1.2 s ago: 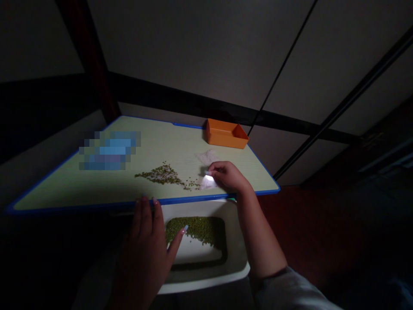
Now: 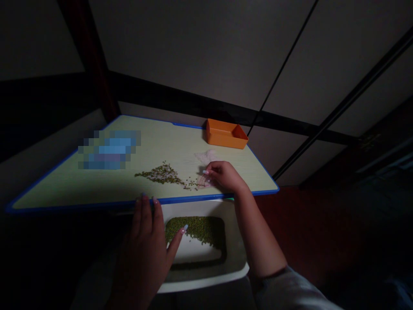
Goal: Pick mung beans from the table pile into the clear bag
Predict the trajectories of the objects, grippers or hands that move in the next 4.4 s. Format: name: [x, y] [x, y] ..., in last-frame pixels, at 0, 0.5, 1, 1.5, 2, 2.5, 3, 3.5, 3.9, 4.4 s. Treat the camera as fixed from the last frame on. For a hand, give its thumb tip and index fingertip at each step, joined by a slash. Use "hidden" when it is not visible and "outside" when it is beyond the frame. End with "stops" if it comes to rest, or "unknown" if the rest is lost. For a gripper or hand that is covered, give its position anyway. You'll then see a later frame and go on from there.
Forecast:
translucent pink plastic scraper: [205, 179] [207, 179] [210, 184] [212, 190] [206, 190] [206, 176] [207, 179] [207, 182] [206, 180] [202, 181]
right hand: [205, 172]/[206, 176] [207, 172]/[210, 175] [210, 178]/[214, 179] [207, 182]/[213, 183] [202, 182]/[210, 184] [209, 168]/[212, 172] [211, 172]/[212, 175] [209, 174]/[211, 178] [209, 173]/[211, 176] [206, 172]/[208, 176]

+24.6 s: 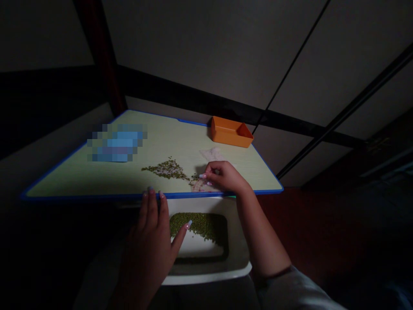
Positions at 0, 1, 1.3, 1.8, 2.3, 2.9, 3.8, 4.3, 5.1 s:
translucent pink plastic scraper: [202, 184] [208, 178] [208, 177] [207, 174] [213, 169] [212, 170] [211, 166] [216, 161] [202, 175]
right hand: [202, 176]/[209, 180] [210, 169]/[214, 174] [212, 169]/[214, 173] [212, 167]/[214, 170] [220, 162]/[220, 165] [218, 164]/[219, 167] [216, 160]/[217, 162] [220, 155]/[221, 157] [202, 167]/[204, 169]

